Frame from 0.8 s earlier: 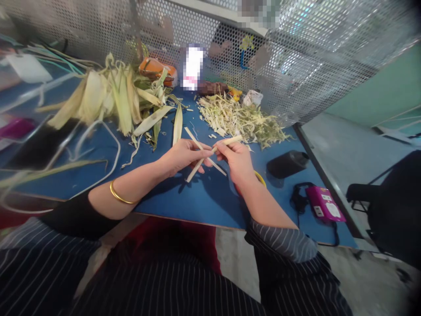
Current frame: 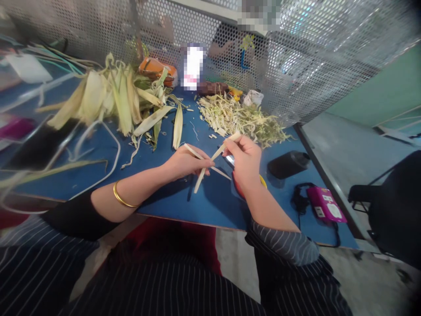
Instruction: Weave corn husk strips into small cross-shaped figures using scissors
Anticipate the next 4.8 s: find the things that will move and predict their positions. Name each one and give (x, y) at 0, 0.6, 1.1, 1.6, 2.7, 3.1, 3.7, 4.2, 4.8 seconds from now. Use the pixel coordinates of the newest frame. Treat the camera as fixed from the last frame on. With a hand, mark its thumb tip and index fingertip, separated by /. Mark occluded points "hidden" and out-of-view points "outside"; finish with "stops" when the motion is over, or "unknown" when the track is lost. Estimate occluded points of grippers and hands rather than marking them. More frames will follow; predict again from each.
woven corn husk strip cross: (209, 163) (208, 162) (204, 150) (203, 147) (206, 149) (203, 142) (203, 144) (209, 150) (207, 152)
left hand: (216, 163)/(214, 166) (217, 163)/(214, 167) (208, 148)/(207, 155) (210, 153)/(207, 155) (211, 155)/(213, 155) (206, 148)/(206, 144) (210, 148)/(207, 150) (212, 154)/(212, 156) (211, 154)/(210, 153)
right hand: (229, 140)/(227, 147) (230, 138)/(229, 149) (214, 156)/(211, 157) (202, 163)/(202, 163) (222, 150)/(222, 152) (215, 154)/(217, 155) (209, 158)/(204, 159) (216, 151)/(219, 158) (211, 152)/(215, 160)

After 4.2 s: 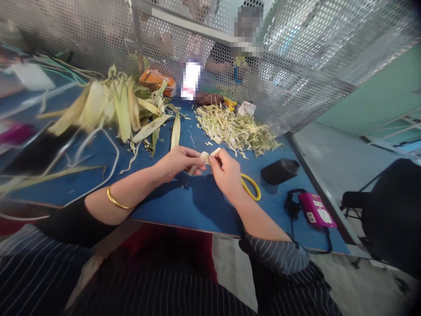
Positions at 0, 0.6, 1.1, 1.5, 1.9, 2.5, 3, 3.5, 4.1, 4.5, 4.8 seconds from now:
woven corn husk strip cross: (205, 157) (203, 158) (204, 156) (197, 148) (196, 146) (203, 154) (204, 157) (206, 170) (209, 177) (209, 174) (205, 162)
left hand: (208, 161)/(208, 163) (207, 161)/(206, 160) (207, 162)/(207, 158) (203, 152)/(201, 151) (202, 149)/(201, 147) (206, 157)/(202, 155) (206, 158)/(204, 156) (205, 171)/(206, 169) (214, 179)/(208, 185) (215, 176)/(209, 181) (211, 165)/(205, 171)
right hand: (212, 158)/(215, 165) (207, 159)/(211, 166) (209, 156)/(211, 164) (207, 159)/(209, 161) (207, 156)/(202, 158) (212, 155)/(211, 157) (209, 157)/(211, 158) (208, 159)/(207, 162) (207, 157)/(207, 160) (211, 153)/(210, 155) (212, 154)/(212, 160)

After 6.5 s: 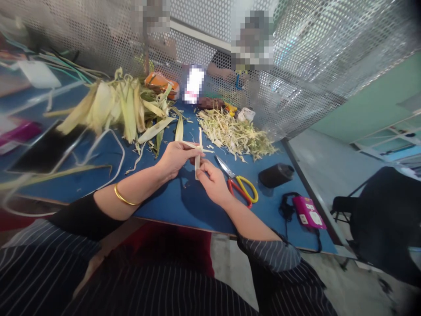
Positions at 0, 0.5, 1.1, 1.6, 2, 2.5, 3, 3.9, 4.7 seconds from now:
woven corn husk strip cross: (199, 149) (184, 137) (181, 145) (180, 140) (182, 146) (188, 157) (190, 166) (188, 159) (190, 168)
left hand: (204, 151)/(203, 153) (189, 137)/(188, 136) (185, 145)/(185, 146) (184, 138)/(184, 142) (185, 144)/(186, 147) (194, 153)/(190, 162) (196, 166)/(190, 172) (192, 152)/(191, 165) (194, 169)/(187, 177)
right hand: (199, 170)/(202, 178) (200, 140)/(201, 139) (185, 152)/(187, 160) (189, 149)/(189, 158) (188, 158)/(188, 166) (194, 152)/(194, 156) (195, 152)/(194, 148) (200, 148)/(196, 150) (189, 158)/(187, 157)

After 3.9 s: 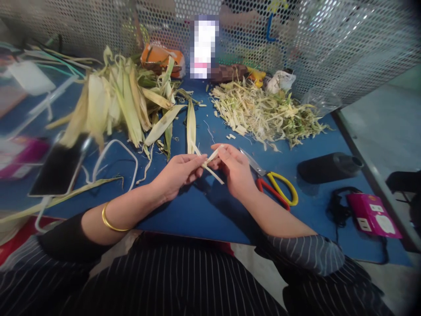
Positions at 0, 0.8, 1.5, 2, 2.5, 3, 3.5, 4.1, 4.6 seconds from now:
woven corn husk strip cross: (205, 164) (208, 175) (205, 155) (202, 150) (199, 151) (200, 158) (200, 155) (198, 151) (200, 147)
left hand: (209, 156)/(209, 172) (213, 176)/(205, 187) (207, 154)/(213, 157) (207, 154)/(209, 147) (204, 153)/(206, 149) (209, 156)/(205, 161) (201, 145)/(207, 154) (198, 144)/(204, 151) (200, 147)/(203, 145)
right hand: (219, 149)/(213, 150) (205, 164)/(202, 162) (236, 142)/(230, 138) (201, 169)/(201, 174) (204, 164)/(203, 171) (208, 163)/(212, 167) (219, 151)/(215, 152) (224, 147)/(222, 141) (203, 164)/(204, 166)

